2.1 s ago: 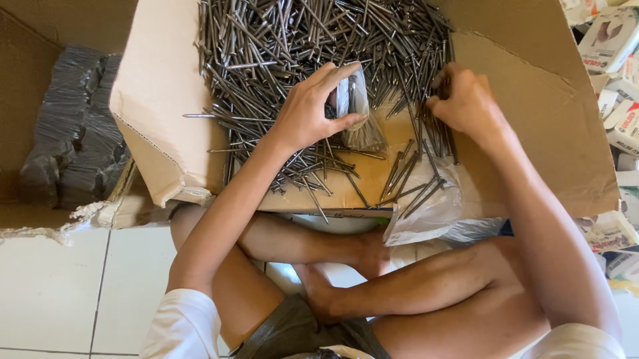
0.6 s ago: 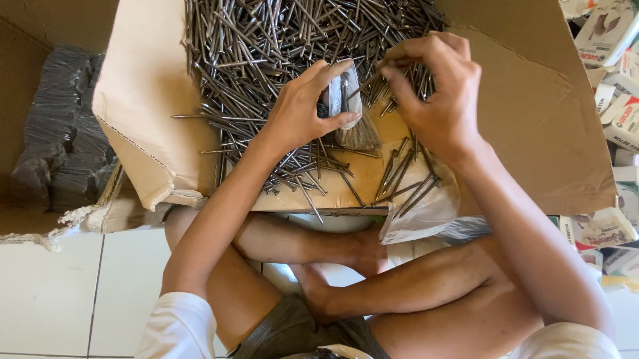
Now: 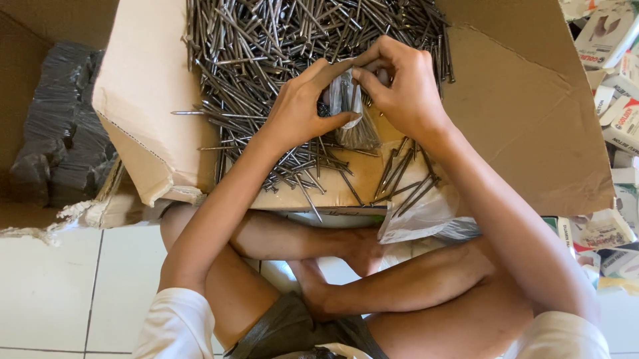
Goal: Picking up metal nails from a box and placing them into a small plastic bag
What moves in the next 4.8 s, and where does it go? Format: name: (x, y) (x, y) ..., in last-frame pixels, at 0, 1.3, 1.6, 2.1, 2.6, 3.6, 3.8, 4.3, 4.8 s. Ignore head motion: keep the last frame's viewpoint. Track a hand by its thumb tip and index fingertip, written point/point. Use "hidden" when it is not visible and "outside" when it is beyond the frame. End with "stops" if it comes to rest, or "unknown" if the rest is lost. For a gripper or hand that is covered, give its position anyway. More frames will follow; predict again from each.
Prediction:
small clear plastic bag of nails: (351, 110) (350, 108) (350, 109) (352, 108) (353, 108) (372, 102) (391, 105) (423, 115) (406, 114)
small bunch of metal nails: hidden hidden hidden (406, 100) (399, 88) (395, 115) (422, 116) (448, 144) (430, 134)
left hand: (357, 112)/(352, 59) (356, 118)/(349, 62) (357, 118)/(349, 60) (356, 118)/(351, 60) (357, 118)/(350, 60) (369, 75)/(389, 48) (392, 64)/(412, 36) (424, 87)/(435, 79) (393, 94)/(421, 70)
right hand: (356, 72)/(361, 72) (405, 102)/(437, 97) (398, 109)/(429, 90) (405, 103)/(414, 104) (409, 92)/(411, 86) (379, 92)/(374, 109) (399, 85)/(393, 98) (435, 101)/(437, 118) (420, 102)/(423, 118)

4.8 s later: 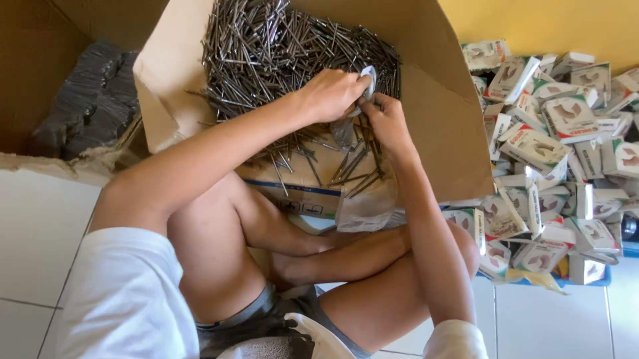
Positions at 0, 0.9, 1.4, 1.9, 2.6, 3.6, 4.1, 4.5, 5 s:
small clear plastic bag of nails: (352, 110) (330, 101) (328, 106) stops
small bunch of metal nails: (367, 125) (346, 105) (342, 52) (334, 73) hidden hidden hidden hidden hidden
small bunch of metal nails: hidden hidden hidden hidden hidden hidden hidden (378, 86) (366, 68)
left hand: (344, 94)/(364, 81) (327, 105)/(335, 86) (317, 105)/(322, 85) (313, 104)/(315, 84) (312, 103)/(312, 81) (312, 107)/(315, 79) (316, 107)/(316, 78) (316, 109)/(313, 80) (312, 106)/(310, 80)
right hand: (361, 102)/(363, 112) (337, 97)/(333, 105) (339, 48)/(337, 40) (328, 74)/(332, 56) (321, 91)/(323, 86) (370, 113)/(371, 95) (371, 110)/(372, 92) (378, 91)/(381, 86) (367, 72)/(362, 67)

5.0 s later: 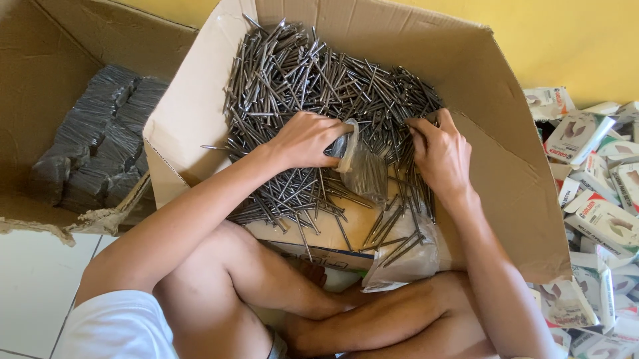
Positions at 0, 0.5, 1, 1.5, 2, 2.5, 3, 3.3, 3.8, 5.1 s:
small bunch of metal nails: (414, 127) (384, 130) (364, 121) (362, 123) (354, 138) hidden hidden hidden hidden hidden
small bunch of metal nails: hidden hidden hidden hidden hidden hidden hidden hidden (410, 129) (367, 124)
right hand: (415, 132)/(408, 125) (405, 128)/(400, 118) (363, 116)/(368, 106) (362, 120)/(364, 110) (352, 142)/(353, 136) (345, 154)/(356, 147) (407, 148)/(413, 122) (413, 144)/(416, 122) (407, 142)/(414, 125) (367, 119)/(375, 107)

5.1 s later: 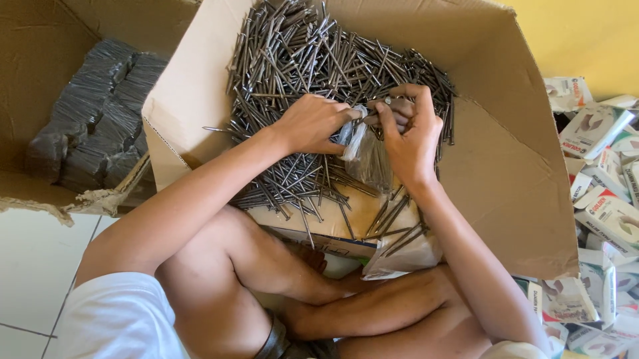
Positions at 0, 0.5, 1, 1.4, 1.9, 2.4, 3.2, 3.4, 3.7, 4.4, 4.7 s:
small bunch of metal nails: (379, 110) (369, 114) (360, 124) hidden hidden hidden hidden hidden hidden hidden hidden
small bunch of metal nails: hidden hidden hidden hidden hidden (399, 113) (385, 119) (376, 120) (384, 110) (381, 107) (371, 112)
right hand: (380, 105)/(389, 92) (364, 110)/(370, 104) (361, 127)/(363, 123) (357, 139)/(362, 132) (385, 119)/(385, 116) (399, 125)/(404, 105) (388, 121)/(385, 120) (376, 119)/(372, 115) (383, 109)/(382, 99) (389, 102)/(400, 96) (378, 106)/(389, 98)

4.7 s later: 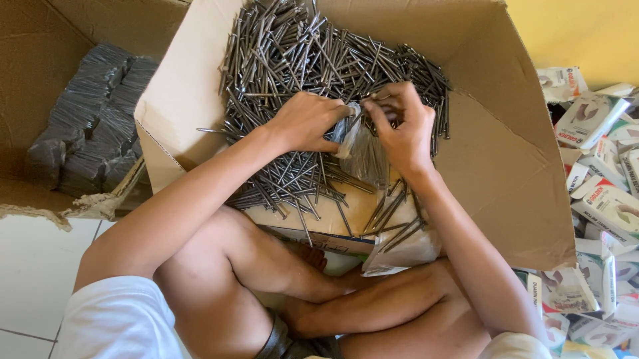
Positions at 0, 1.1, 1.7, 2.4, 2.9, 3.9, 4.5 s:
small bunch of metal nails: (363, 108) (347, 122) hidden hidden hidden hidden hidden
right hand: (370, 101)/(381, 93) (347, 129)/(356, 129) (392, 118)/(393, 104) (392, 116)/(393, 104) (391, 104)/(398, 99) (388, 109)/(396, 100) (398, 131)/(401, 119)

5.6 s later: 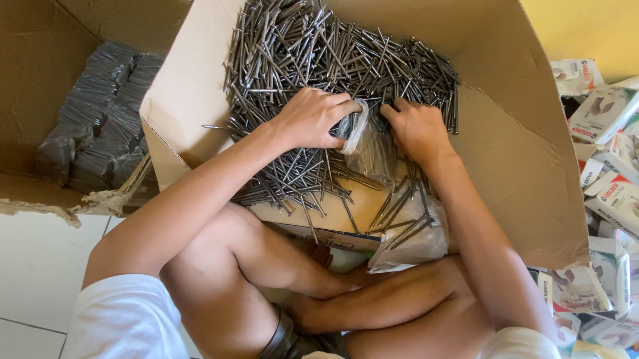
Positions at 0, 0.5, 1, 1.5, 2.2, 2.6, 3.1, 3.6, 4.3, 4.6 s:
small clear plastic bag of nails: (367, 146) (369, 147) (366, 145) (357, 147) (351, 139) (353, 134) (358, 138) (368, 138) (389, 129) (404, 116)
small bunch of metal nails: (385, 108) (381, 105) (371, 107) (355, 118) hidden hidden hidden hidden hidden hidden
left hand: (351, 146)/(356, 112) (352, 149)/(353, 114) (350, 149)/(354, 114) (344, 144)/(344, 116) (346, 149)/(350, 105) (343, 141)/(352, 104) (349, 147)/(353, 109) (353, 110)/(365, 97) (402, 173)/(391, 131) (391, 114)/(398, 116)
right hand: (397, 122)/(387, 114) (380, 103)/(380, 95) (378, 102)/(385, 91) (350, 129)/(352, 110) (346, 141)/(352, 117) (345, 146)/(354, 125) (352, 151)/(366, 132) (381, 131)/(383, 119) (422, 93)/(424, 112) (444, 85)/(458, 93)

